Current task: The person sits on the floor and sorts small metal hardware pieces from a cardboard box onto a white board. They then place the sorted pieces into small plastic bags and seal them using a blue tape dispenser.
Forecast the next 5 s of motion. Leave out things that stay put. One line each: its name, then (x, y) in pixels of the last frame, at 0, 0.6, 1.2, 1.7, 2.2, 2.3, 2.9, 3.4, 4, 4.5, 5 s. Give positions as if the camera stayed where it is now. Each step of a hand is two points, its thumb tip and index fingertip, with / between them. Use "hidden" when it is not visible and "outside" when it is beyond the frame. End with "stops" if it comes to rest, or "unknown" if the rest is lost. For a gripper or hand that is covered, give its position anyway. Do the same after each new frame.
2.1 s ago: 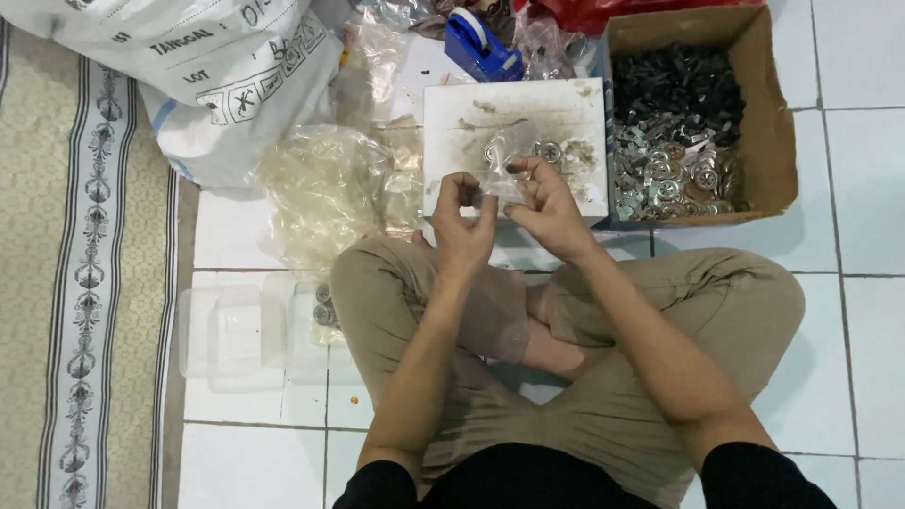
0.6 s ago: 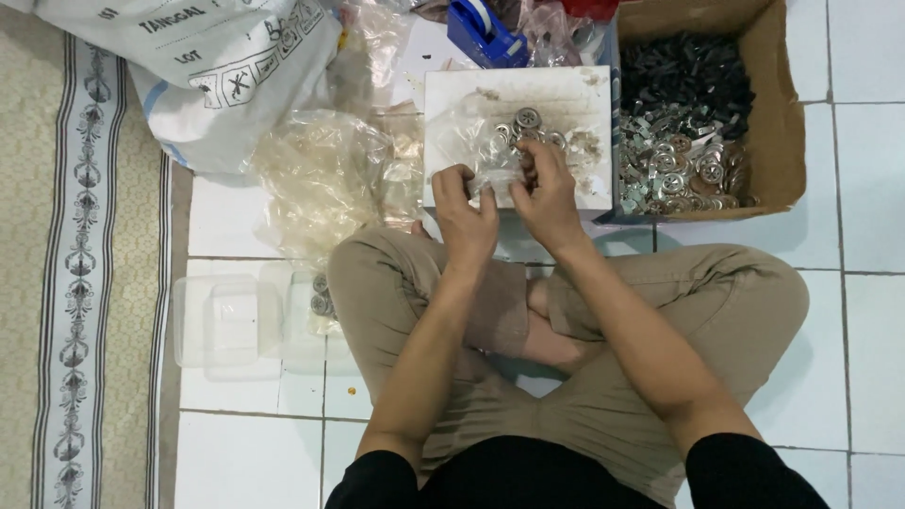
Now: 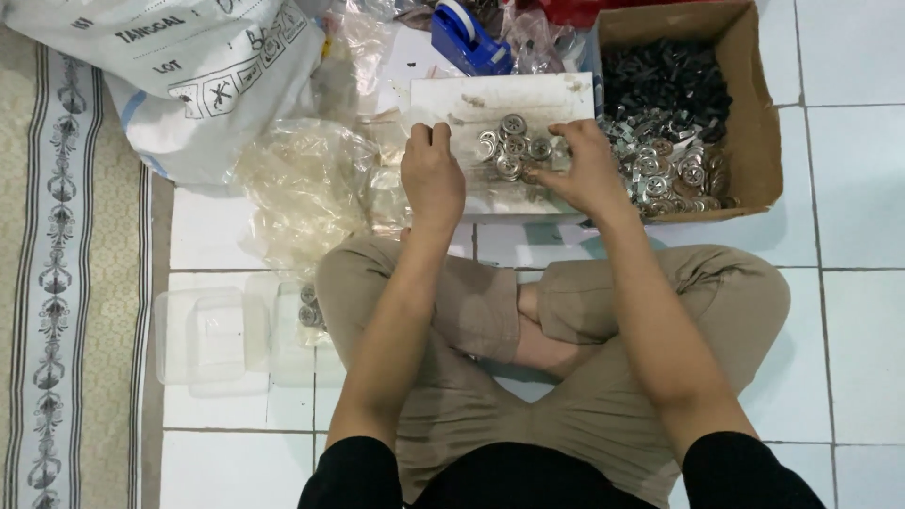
small clear plastic bag: (421, 139) (451, 154) (453, 150) (450, 150) (455, 149) (454, 149) (448, 150) (441, 145) (435, 151) stops
round silver metal piece: (539, 147) (532, 150) (525, 152) (499, 155) hidden hidden hidden hidden (425, 145) stops
round silver metal piece: (516, 146) (516, 146) (516, 146) (516, 146) (523, 143) (522, 144) (538, 136) (489, 146) hidden hidden hidden
round silver metal piece: (512, 126) (512, 126) (512, 126) (512, 126) (512, 126) (512, 126) (512, 126) (512, 126) (512, 132) (500, 144) hidden
left hand: (437, 146)/(444, 142) (463, 174)/(459, 178) (468, 175)/(470, 172) (488, 164)/(495, 147) (471, 147)/(473, 141) (470, 153)/(473, 146) (471, 156)/(478, 156) (473, 150)/(473, 146) (461, 155)/(468, 152) (467, 151)/(468, 151) (470, 154)/(470, 154)
right hand: (534, 174)/(549, 131) (505, 181)/(506, 150) (530, 155)/(527, 141) (503, 155)/(510, 153) (517, 168)/(532, 119) (517, 164)/(515, 112) (534, 136)/(529, 125) (489, 156)/(487, 132) (521, 149)/(507, 119) (514, 141)/(503, 135) (483, 164)/(479, 144)

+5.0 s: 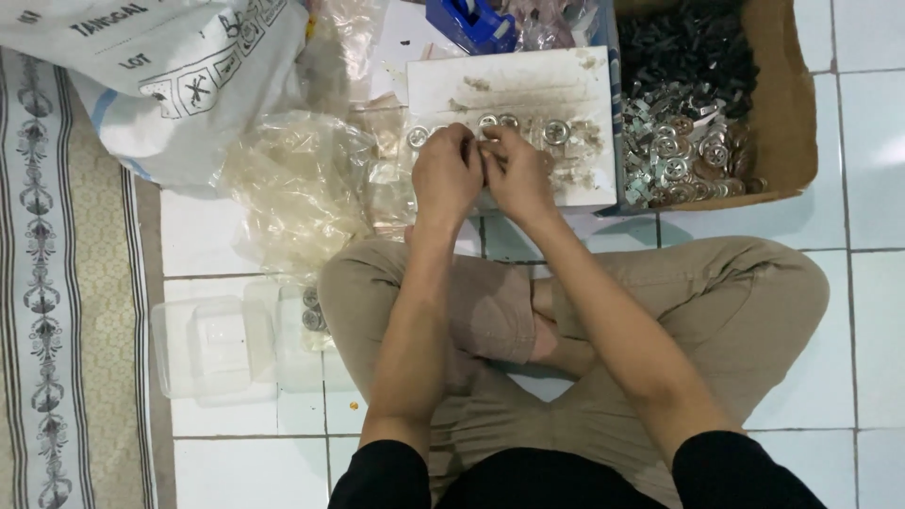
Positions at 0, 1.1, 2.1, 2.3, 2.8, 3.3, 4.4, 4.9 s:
round silver metal piece: hidden (406, 157) (415, 154) (420, 148) (416, 146) (417, 144) (411, 141) (416, 137)
round silver metal piece: hidden (425, 131) (436, 128) (441, 126) (435, 126) (437, 124) (431, 117) (438, 116)
round silver metal piece: (508, 124) (502, 134) (508, 136) (503, 136) (499, 143) (495, 150) hidden (488, 152)
round silver metal piece: (488, 124) (488, 124) (488, 124) (488, 124) (488, 124) (488, 124) (488, 124) (514, 134)
left hand: (472, 144)/(472, 144) (469, 150)/(466, 147) (496, 139)/(498, 136) (502, 137)/(503, 134) (485, 141)/(484, 139) (483, 140)/(481, 138) (488, 136)/(487, 134) (479, 138)/(477, 137)
right hand: (487, 153)/(481, 132) (502, 151)/(494, 121) (500, 141)/(497, 121) (496, 146)/(498, 114) (534, 172)/(560, 113) (545, 161)/(550, 131) (522, 140)/(523, 112) (511, 145)/(516, 136)

